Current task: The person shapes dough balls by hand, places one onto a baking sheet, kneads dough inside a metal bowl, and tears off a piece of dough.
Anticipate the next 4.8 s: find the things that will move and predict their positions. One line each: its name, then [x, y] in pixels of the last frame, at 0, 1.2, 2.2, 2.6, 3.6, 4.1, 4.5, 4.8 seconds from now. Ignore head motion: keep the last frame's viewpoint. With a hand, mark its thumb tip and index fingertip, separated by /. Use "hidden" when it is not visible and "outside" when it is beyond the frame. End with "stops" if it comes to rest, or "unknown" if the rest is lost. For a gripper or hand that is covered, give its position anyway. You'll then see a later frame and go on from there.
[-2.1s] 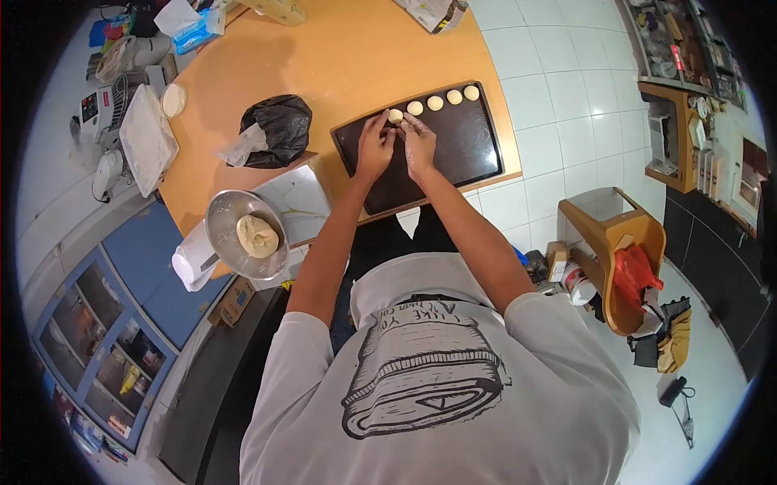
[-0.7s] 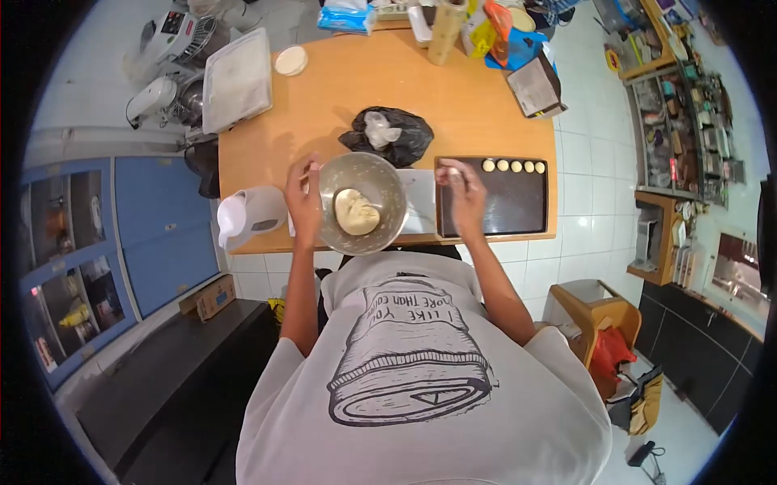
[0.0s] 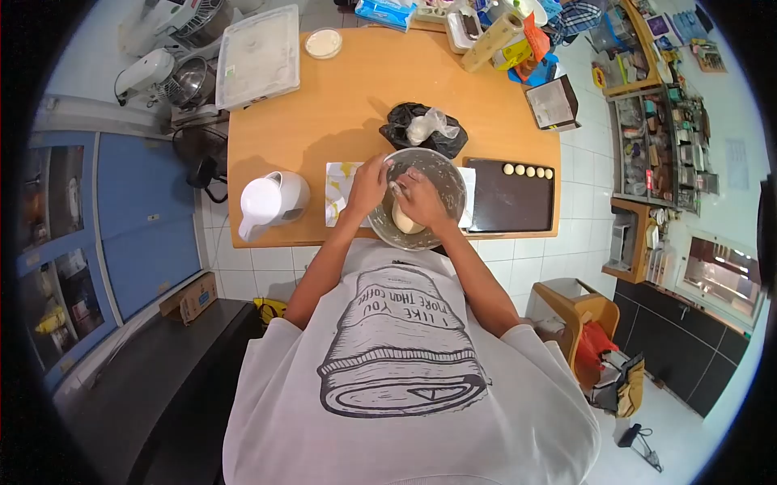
right hand: [396, 190]/[399, 182] [400, 169]/[406, 179] [394, 206]/[404, 206] [391, 200]/[399, 198] [406, 184]/[407, 186] [400, 206]/[398, 179] [398, 198]/[398, 184] [395, 189]/[404, 190]

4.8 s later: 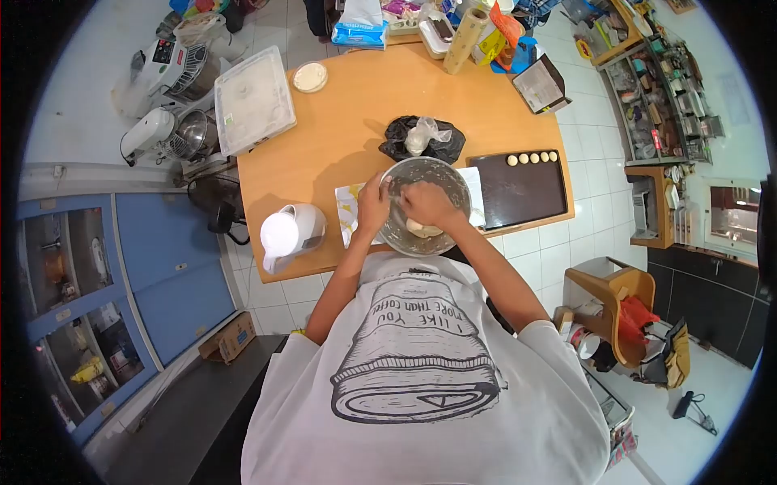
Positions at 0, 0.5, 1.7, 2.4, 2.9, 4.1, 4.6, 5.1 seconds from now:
large lump of dough: [424, 218] [424, 223] [415, 210] [424, 220] [418, 215] [415, 219] [417, 219] [413, 204]
right hand: [401, 201]/[410, 200] [400, 222]/[410, 213] [410, 210]/[406, 186] [398, 213]/[407, 210] [391, 208]/[403, 207] [402, 204]/[401, 199] [394, 210]/[402, 207] [394, 178]/[405, 189]

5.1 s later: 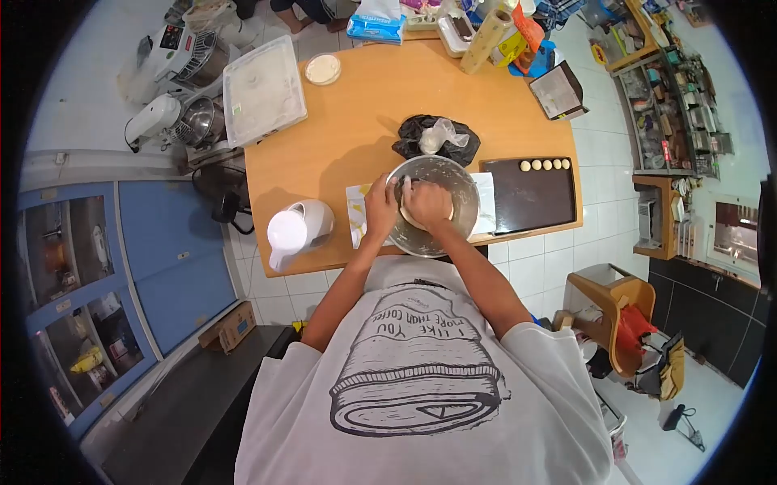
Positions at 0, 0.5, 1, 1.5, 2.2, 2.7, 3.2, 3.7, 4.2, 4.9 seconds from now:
large lump of dough: [426, 207] [427, 216] [429, 227] [427, 217] [430, 214] [427, 216] [431, 223] [428, 210] [423, 217] [427, 224]
right hand: [408, 180]/[418, 192] [421, 208]/[424, 191] [406, 206]/[415, 205] [394, 204]/[404, 207] [422, 208]/[422, 183] [425, 214]/[420, 193] [407, 219]/[415, 210] [401, 190]/[413, 198] [418, 213]/[420, 190] [400, 217]/[410, 211]

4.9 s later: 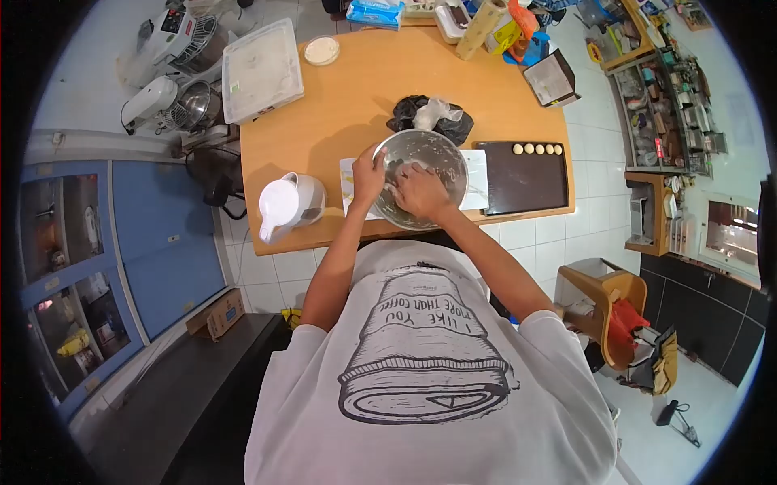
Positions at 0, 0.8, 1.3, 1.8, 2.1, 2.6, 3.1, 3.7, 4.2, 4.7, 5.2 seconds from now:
right hand: [393, 187]/[403, 182] [385, 161]/[394, 170] [416, 189]/[413, 167] [412, 182]/[408, 170] [395, 193]/[402, 184] [388, 169]/[399, 173] [409, 180]/[414, 157] [410, 173]/[407, 172] [389, 181]/[400, 179] [395, 152]/[404, 167] [409, 181]/[405, 160]

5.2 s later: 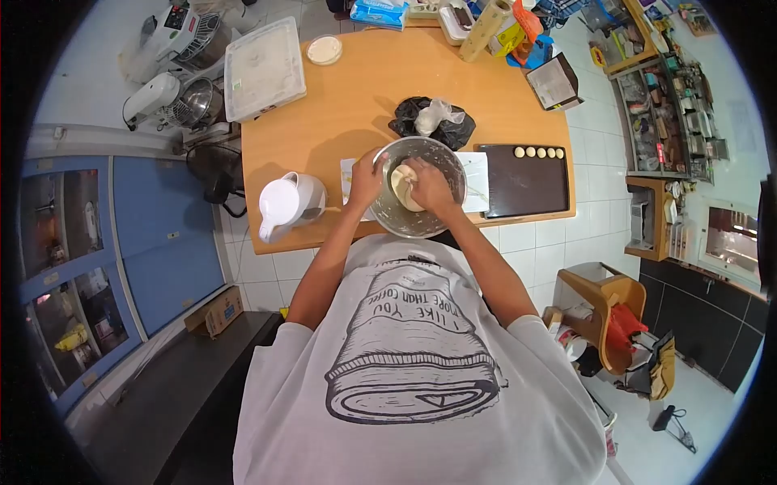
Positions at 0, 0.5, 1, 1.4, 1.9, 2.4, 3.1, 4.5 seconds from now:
right hand: [410, 183]/[406, 161] [391, 182]/[400, 178] [384, 182]/[393, 180] [390, 155]/[399, 168] [405, 189]/[407, 168] [389, 173]/[397, 172] [378, 174]/[391, 179] [416, 195]/[411, 165]

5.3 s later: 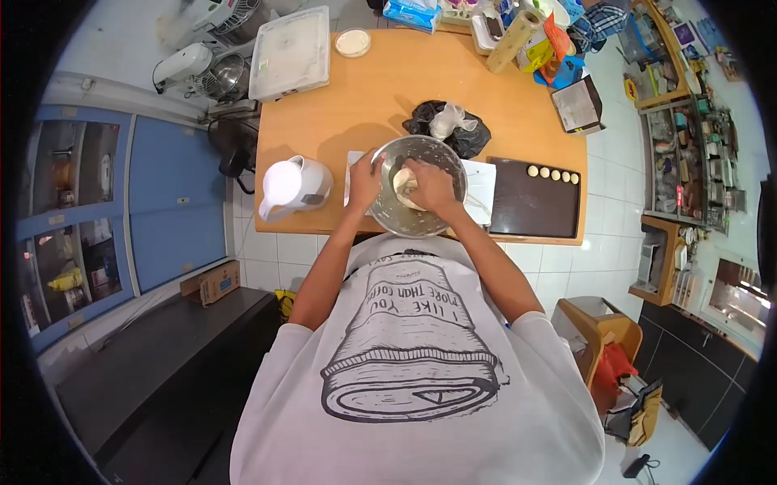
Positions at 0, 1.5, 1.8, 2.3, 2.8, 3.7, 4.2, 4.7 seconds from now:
right hand: [409, 190]/[409, 167] [384, 193]/[398, 188] [380, 178]/[391, 181] [401, 167]/[406, 160] [402, 180]/[400, 168] [383, 184]/[395, 183] [380, 168]/[391, 175] [398, 182]/[408, 159]

